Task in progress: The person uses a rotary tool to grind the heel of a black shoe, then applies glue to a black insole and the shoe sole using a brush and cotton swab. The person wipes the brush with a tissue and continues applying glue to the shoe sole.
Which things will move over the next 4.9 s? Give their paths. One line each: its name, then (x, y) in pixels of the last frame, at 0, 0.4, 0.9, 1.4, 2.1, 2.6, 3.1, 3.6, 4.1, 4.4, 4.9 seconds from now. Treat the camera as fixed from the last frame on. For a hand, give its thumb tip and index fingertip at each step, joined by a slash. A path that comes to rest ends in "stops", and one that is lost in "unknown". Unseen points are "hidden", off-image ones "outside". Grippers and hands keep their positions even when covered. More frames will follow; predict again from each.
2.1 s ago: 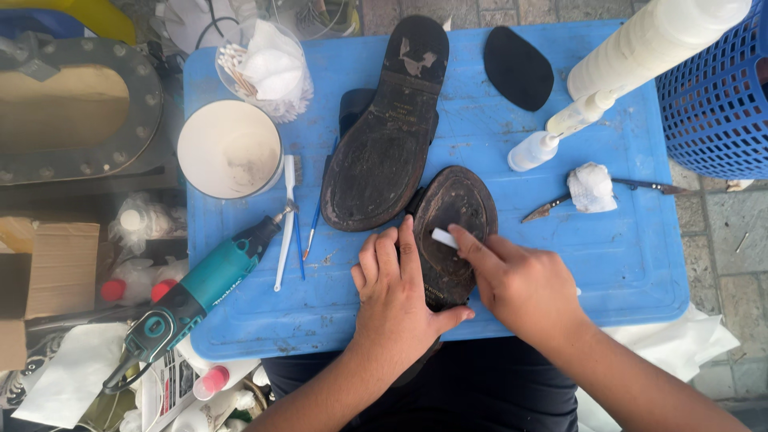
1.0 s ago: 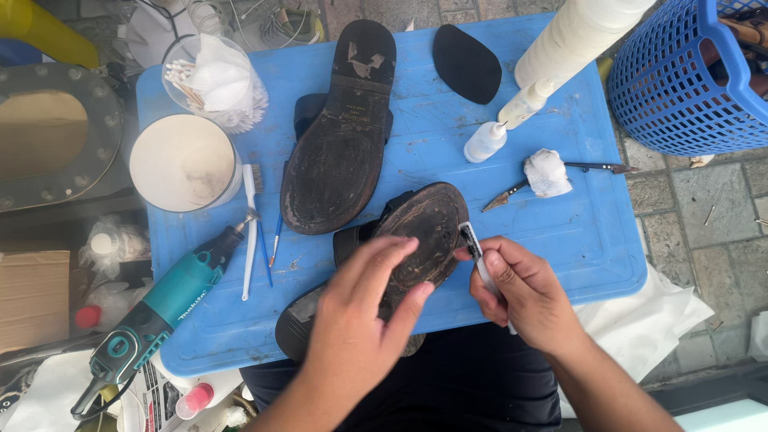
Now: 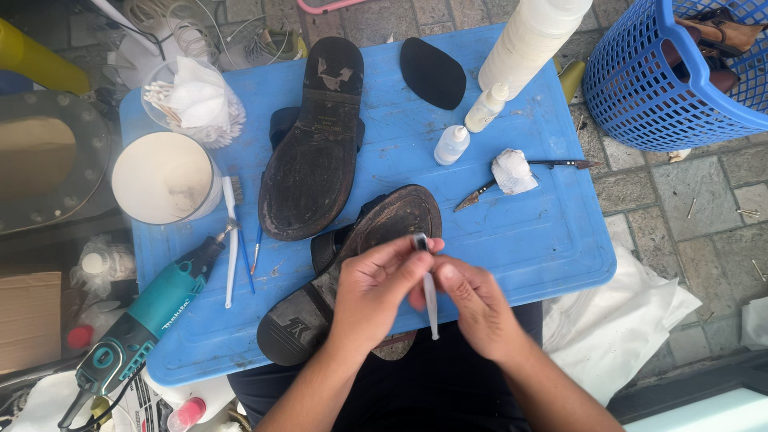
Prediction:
white toothbrush with black bristles: (428, 283) (391, 231) (432, 249) (456, 258) (455, 254) (456, 254) (455, 255) (457, 255) stops
small clear needle-tip bottle: (452, 144) (452, 144) (502, 194) (538, 247) (529, 250) (531, 244) stops
left hand: (416, 253)/(426, 234) (402, 243)/(402, 214) (435, 263)/(429, 244) (466, 265)/(459, 244) (464, 265)/(458, 245) (463, 266)/(457, 246) (462, 267)/(456, 249) (463, 266)/(457, 247) (463, 264)/(456, 246) (463, 265)/(457, 247) (464, 261)/(451, 258)
right hand: (451, 263)/(420, 278) (449, 177)/(484, 137) (498, 213)/(519, 180) (527, 265)/(539, 229) (516, 264)/(525, 232) (520, 260)/(526, 227) stops

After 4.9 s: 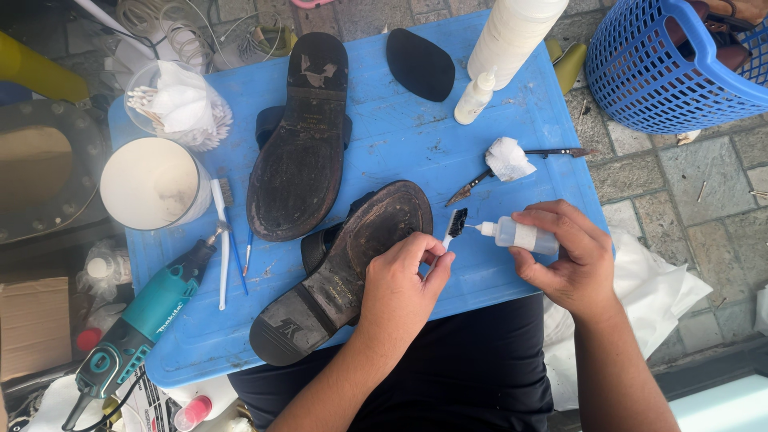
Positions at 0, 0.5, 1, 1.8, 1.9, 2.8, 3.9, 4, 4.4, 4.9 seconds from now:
left hand: (453, 255)/(439, 252) (452, 253)/(438, 252) (454, 252)/(440, 253) (455, 253)/(441, 253) (456, 253)/(442, 253) (458, 254)/(446, 249) (457, 254)/(447, 249) (456, 253)/(446, 250) (458, 256)/(448, 252) (460, 248)/(450, 239)

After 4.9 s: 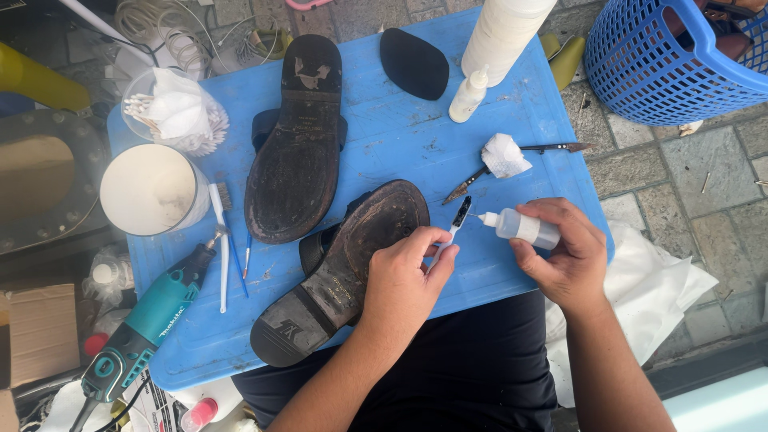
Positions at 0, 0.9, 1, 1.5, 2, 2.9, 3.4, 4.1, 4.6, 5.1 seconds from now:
white toothbrush with black bristles: (449, 239) (456, 235) (456, 234) (445, 238) (444, 239) (446, 239) (444, 240) (457, 245) (524, 266) (526, 268)
small clear needle-tip bottle: (524, 228) (527, 222) (528, 222) (521, 226) (519, 230) (524, 226) (548, 173) (517, 108) stops
left hand: (457, 247)/(447, 238) (459, 251)/(451, 245) (457, 248)/(449, 240) (454, 248)/(445, 240) (454, 248)/(445, 241) (453, 249)/(447, 243) (452, 249)/(444, 244) (463, 255)/(458, 229) (524, 278)/(524, 252) (532, 281)/(529, 259)
right hand: (509, 240)/(524, 210) (511, 233)/(527, 205) (510, 234)/(528, 206) (504, 238)/(522, 211) (504, 241)/(519, 213) (507, 236)/(526, 208) (535, 189)/(566, 166) (560, 150)/(610, 105) (633, 313)/(638, 315) (592, 317)/(596, 318)

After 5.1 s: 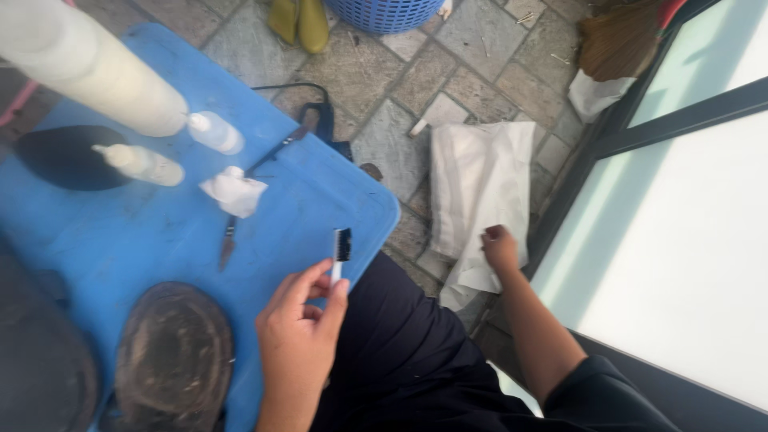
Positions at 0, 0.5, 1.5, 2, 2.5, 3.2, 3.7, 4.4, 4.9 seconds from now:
white toothbrush with black bristles: (336, 271) (328, 304) (174, 330) outside outside outside outside (63, 264) (81, 260)
white tissue strip: hidden hidden hidden hidden outside outside outside (91, 366) (96, 367)
left hand: (347, 280)/(335, 261) (336, 327)/(318, 282) outside outside outside outside outside outside outside
right hand: (480, 229)/(485, 226) (412, 326)/(407, 299) (203, 338)/(173, 328) outside outside outside outside (65, 306)/(84, 299) (86, 304)/(103, 297)

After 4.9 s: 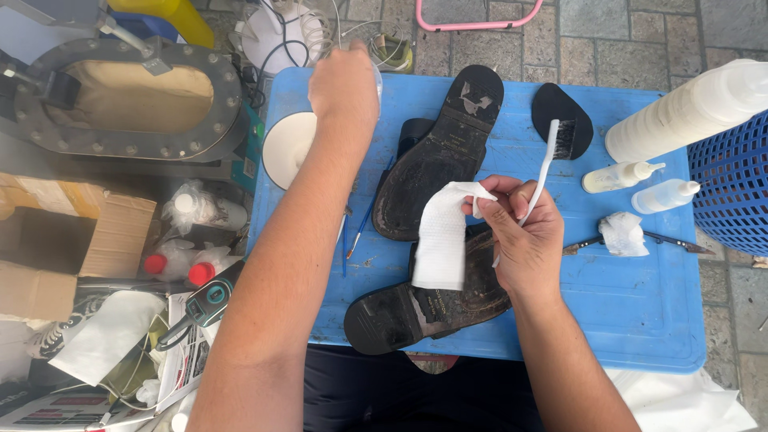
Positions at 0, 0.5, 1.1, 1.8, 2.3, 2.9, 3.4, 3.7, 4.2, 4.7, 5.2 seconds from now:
white toothbrush with black bristles: (539, 186) (536, 185) (541, 192) (533, 307) (489, 317) (485, 338) (483, 332) (489, 308) (481, 296) (480, 296) hidden
crumpled white tissue wad: (376, 86) (380, 95) (379, 101) (377, 111) stops
white tissue strip: (443, 234) (437, 234) (439, 242) (448, 324) (472, 311) (470, 336) (468, 335) (481, 335) (487, 333) (487, 333) (477, 311)
left hand: (356, 81)/(354, 61) (362, 88)/(358, 75) (413, 110)/(407, 74) (444, 282)/(445, 268) (471, 312)/(458, 271) (477, 321)/(474, 314) (477, 310)/(489, 295) (489, 317)/(494, 295) (485, 309)/(501, 302) (490, 308)/(500, 295) (478, 282)/(489, 290)
right hand: (488, 202)/(515, 213) (484, 204)/(511, 215) (489, 205)/(518, 218) (532, 325)/(511, 320) (497, 342)/(485, 311) (490, 362)/(474, 332) (490, 350)/(466, 351) (505, 340)/(479, 340) (498, 332)/(472, 325) (501, 325)/(474, 326) (481, 320)/(471, 317)

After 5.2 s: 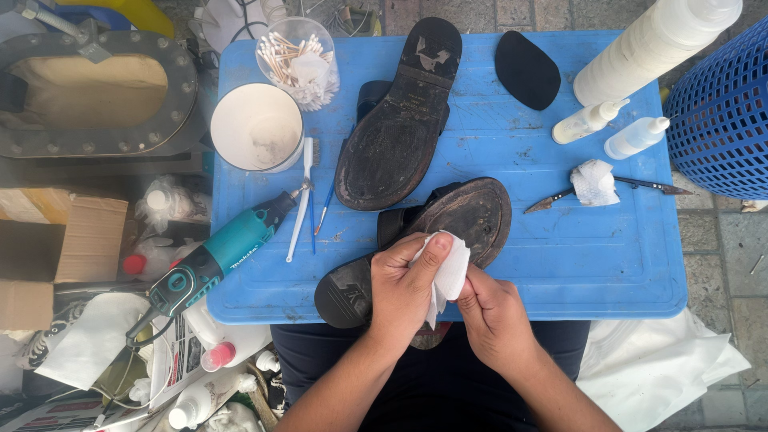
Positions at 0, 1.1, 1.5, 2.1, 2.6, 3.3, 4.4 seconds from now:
white toothbrush with black bristles: hidden (450, 252) (460, 247) (477, 238) (468, 249) (469, 251) (463, 247)
white tissue strip: (446, 272) (437, 247) (443, 245) (431, 241) (440, 239) stops
left hand: (443, 242)/(457, 250) (407, 223)/(451, 242) (425, 226)/(456, 221) (415, 219)/(425, 202) (451, 229)/(456, 199) (437, 222)/(453, 221) (448, 227)/(454, 201)
right hand: (454, 282)/(445, 281) (447, 268)/(452, 276) (449, 260)/(450, 270) (475, 251)/(473, 249) (473, 259)/(463, 275) (465, 264)/(477, 275) (466, 252)/(463, 275)

